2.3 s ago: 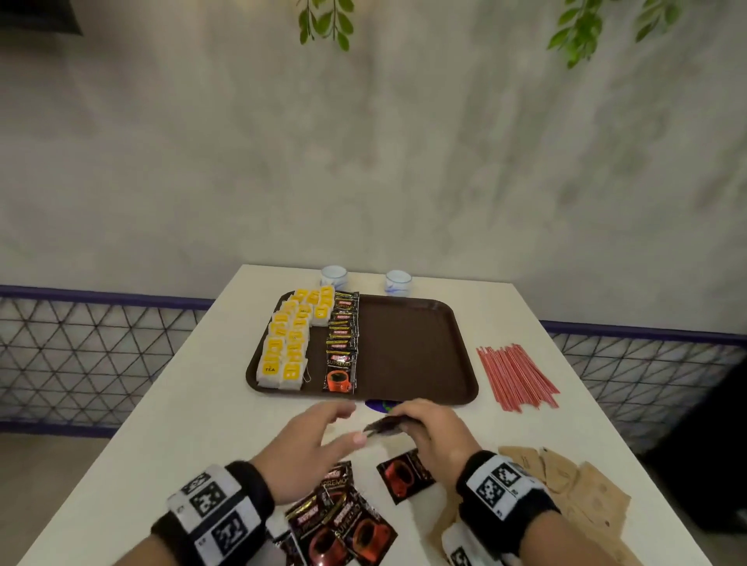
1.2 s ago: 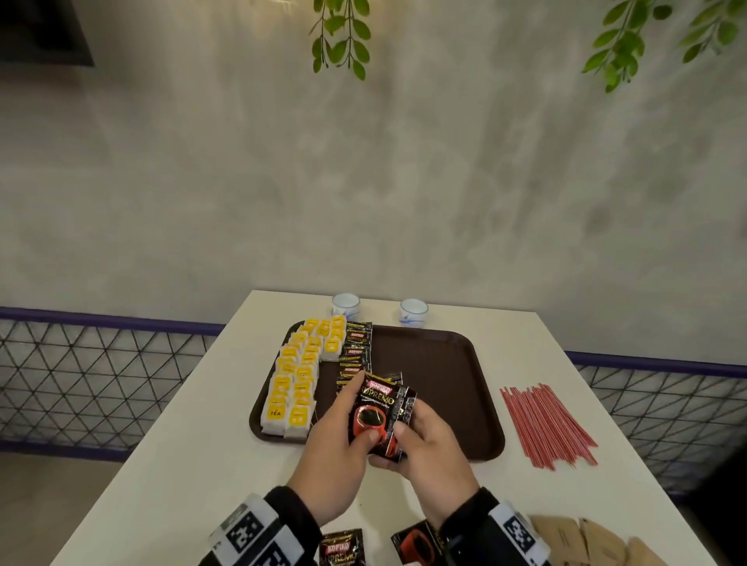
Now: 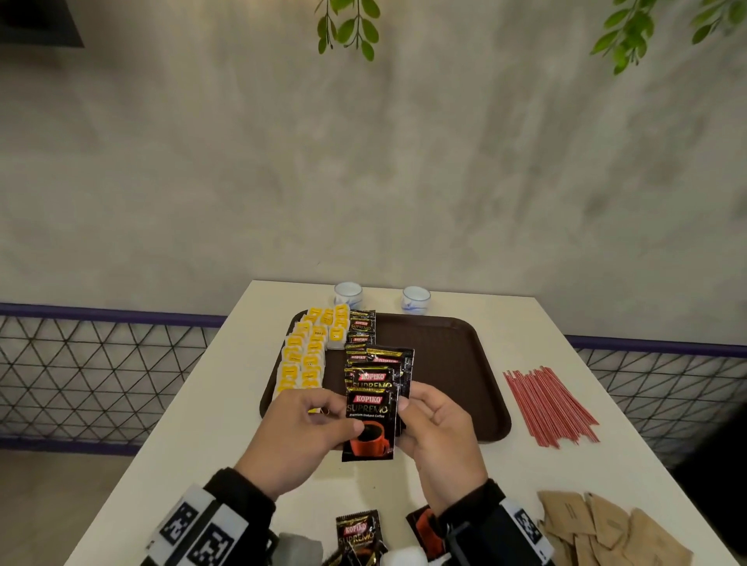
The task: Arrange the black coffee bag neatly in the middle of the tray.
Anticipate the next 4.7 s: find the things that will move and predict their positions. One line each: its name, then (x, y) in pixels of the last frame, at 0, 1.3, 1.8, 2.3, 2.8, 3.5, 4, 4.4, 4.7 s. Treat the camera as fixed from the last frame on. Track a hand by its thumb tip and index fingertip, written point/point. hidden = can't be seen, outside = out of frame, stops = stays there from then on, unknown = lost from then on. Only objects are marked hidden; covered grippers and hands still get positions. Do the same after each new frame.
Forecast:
stack of black coffee sachets: (373, 406) hidden hidden hidden hidden (387, 332) stops
stack of black coffee sachets: (360, 539) (360, 539) (360, 539) (360, 539) (360, 539) (360, 539) (360, 539) outside outside
black coffee sachet: (425, 531) (425, 531) (425, 531) (425, 531) (425, 531) (425, 531) (425, 531) (420, 530) (431, 515)

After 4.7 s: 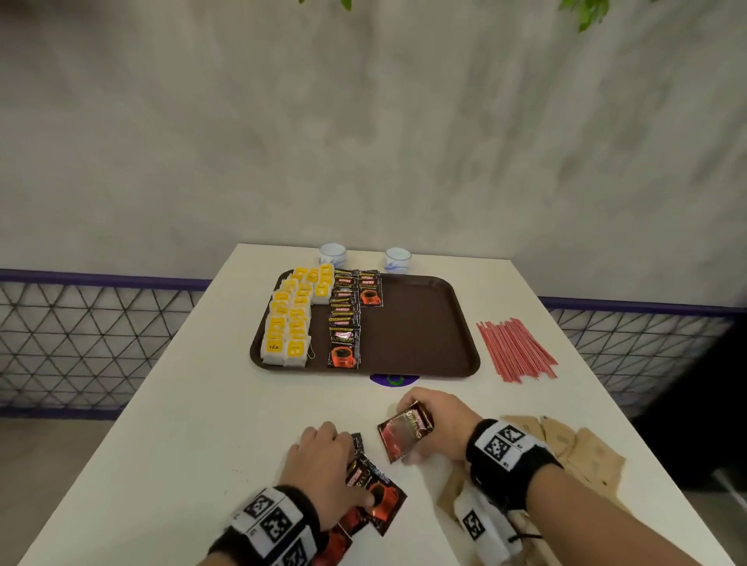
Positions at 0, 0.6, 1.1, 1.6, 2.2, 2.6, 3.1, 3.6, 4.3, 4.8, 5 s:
stack of black coffee sachets: (371, 492) (384, 448) (382, 424) (411, 398) (411, 407) (397, 392) (387, 379) (380, 369) (376, 365) (377, 342) (392, 311)
black coffee sachet: (405, 431) (405, 397) (378, 394) hidden hidden hidden hidden hidden hidden hidden hidden
black coffee sachet: hidden (351, 469) (349, 465) (349, 465) (350, 432) (396, 401) hidden hidden hidden hidden hidden
left hand: (380, 494)/(354, 458) (389, 453)/(387, 423) (391, 449)/(354, 388) (362, 427)/(342, 392) (347, 420)/(352, 409) (393, 400)/(379, 369) (387, 376)/(360, 334) (372, 352)/(364, 341) (371, 348)/(356, 352) (373, 328)/(357, 322) (346, 316)/(322, 308)
right hand: (405, 462)/(399, 415) (400, 412)/(409, 405) (378, 402)/(366, 389) (409, 383)/(403, 366) (406, 403)/(401, 383) (397, 378)/(387, 361) (389, 364)/(376, 347) (381, 354)/(367, 334) (385, 357)/(377, 330) (389, 342)/(378, 330) (398, 313)/(396, 302)

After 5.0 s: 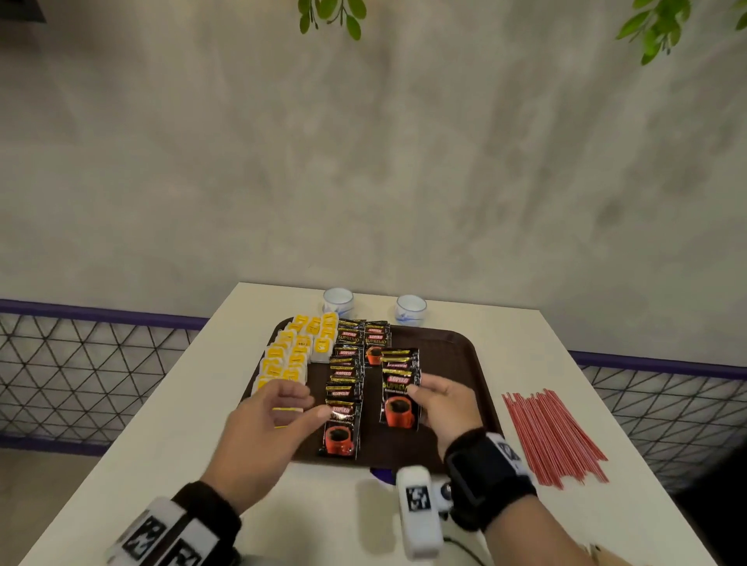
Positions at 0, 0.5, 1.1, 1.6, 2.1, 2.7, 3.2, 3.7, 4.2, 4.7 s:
stack of black coffee sachets: (400, 389) (380, 366) (378, 368) stops
stack of black coffee sachets: hidden hidden hidden hidden outside outside outside outside (386, 531) (392, 526)
left hand: (337, 415)/(310, 396) (233, 456)/(228, 441) (224, 458)/(220, 443) outside outside outside outside (307, 540)/(317, 534) (307, 533)/(308, 510) (303, 550)/(322, 552)
right hand: (407, 392)/(405, 380) (392, 363)/(389, 362) (393, 367)/(388, 370) (334, 450)/(329, 435) outside outside outside outside (398, 559)/(388, 535) (408, 550)/(397, 524)

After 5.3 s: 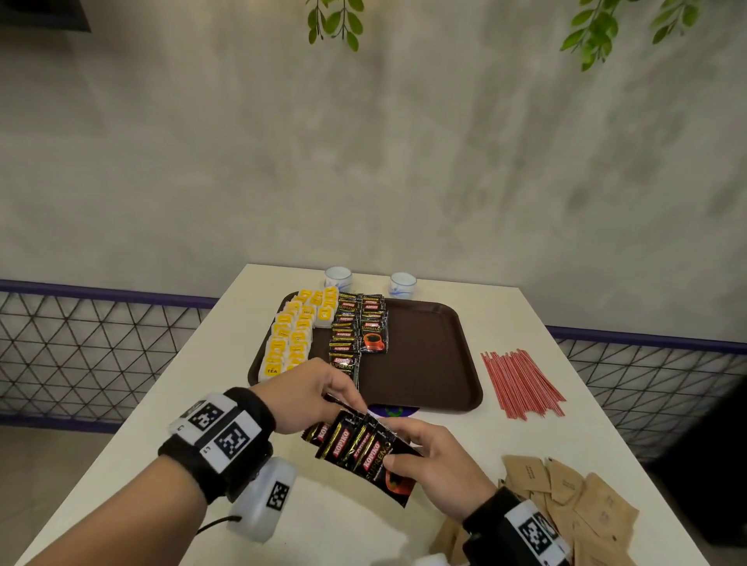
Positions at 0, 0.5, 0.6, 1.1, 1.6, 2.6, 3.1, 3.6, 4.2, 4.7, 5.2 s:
stack of black coffee sachets: (366, 453) (375, 424) (376, 418) (375, 405) (374, 396) (376, 391) (376, 393) (379, 390) (384, 381) (371, 376) (382, 382)
black coffee sachet: (324, 429) (350, 383) (354, 380) hidden hidden hidden hidden hidden hidden hidden hidden
left hand: (355, 414)/(370, 414) (356, 386)/(351, 367) (364, 412)/(354, 383) (359, 383)/(359, 372) (358, 369)/(364, 358) (351, 362)/(363, 356) (356, 361)/(361, 362) (361, 363)/(366, 365) (366, 360)/(361, 371) (351, 354)/(348, 370) (367, 364)/(369, 366)
right hand: (385, 455)/(370, 422) (386, 446)/(377, 427) (390, 440)/(379, 421) (383, 425)/(382, 406) (380, 421)/(379, 388) (380, 413)/(390, 362) (379, 419)/(391, 367) (382, 413)/(383, 381) (398, 390)/(401, 374) (390, 405)/(390, 397) (396, 390)/(398, 385)

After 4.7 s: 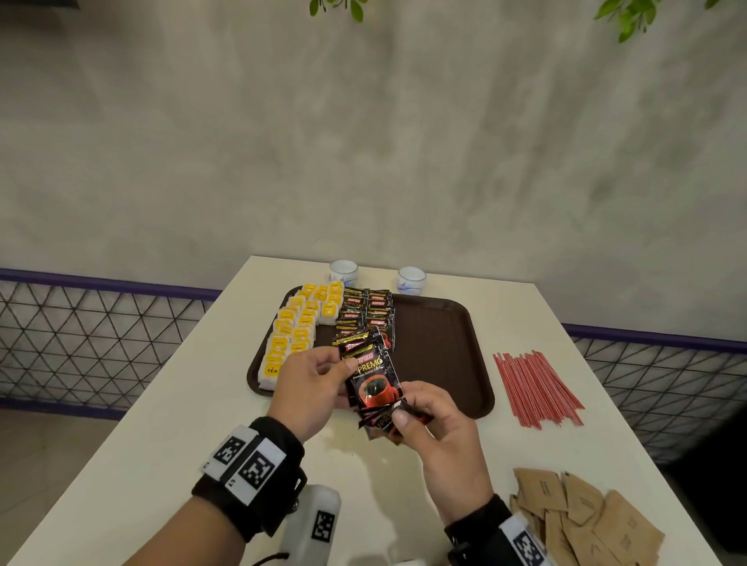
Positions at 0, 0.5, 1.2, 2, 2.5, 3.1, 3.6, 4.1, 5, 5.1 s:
stack of black coffee sachets: (373, 385) (386, 391) (387, 399) (379, 399) (384, 394) (389, 349) (387, 350) (388, 352) (386, 361) (386, 362)
left hand: (352, 360)/(348, 378) (369, 371)/(372, 373) (370, 381)/(375, 371) (368, 370)/(369, 360) (373, 366)/(374, 347) (384, 340)/(371, 316) (392, 345)/(371, 316) (389, 356)/(380, 323) (385, 381)/(390, 349) (384, 378)/(387, 342)
right hand: (393, 417)/(393, 409) (400, 400)/(403, 394) (398, 409)/(404, 397) (392, 414)/(393, 389) (391, 411)/(387, 392) (390, 367)/(387, 356) (390, 355)/(392, 351) (398, 361)/(402, 354) (398, 371)/(399, 354) (400, 369)/(399, 355)

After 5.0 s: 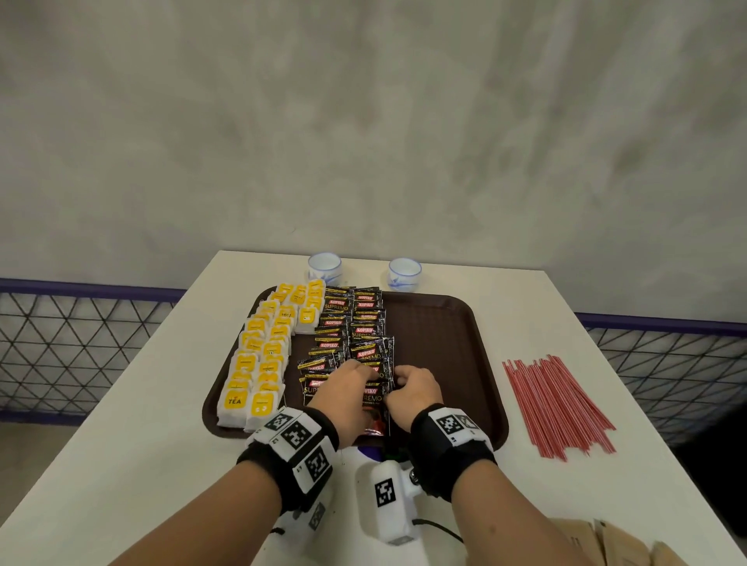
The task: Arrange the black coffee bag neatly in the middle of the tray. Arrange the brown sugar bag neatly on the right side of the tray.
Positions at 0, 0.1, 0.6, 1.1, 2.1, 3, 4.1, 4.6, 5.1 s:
stack of black coffee sachets: (376, 380) (375, 383) (378, 382) (380, 379) (373, 385) (370, 386) (374, 402) stops
pile of brown sugar packets: (607, 545) (607, 545) (607, 545) (607, 545) (607, 545) (607, 545) (607, 545) outside (491, 554)
left hand: (374, 409)/(379, 367) (373, 406)/(375, 358) (380, 401)/(369, 347) (382, 395)/(373, 342) (361, 374)/(357, 333) (326, 373)/(331, 336) (295, 415)/(299, 354) outside outside
right hand: (390, 393)/(391, 369) (392, 391)/(391, 371) (392, 384)/(381, 349) (388, 376)/(374, 342) (392, 374)/(389, 340) (372, 373)/(377, 319) (557, 381)/(565, 325) unknown

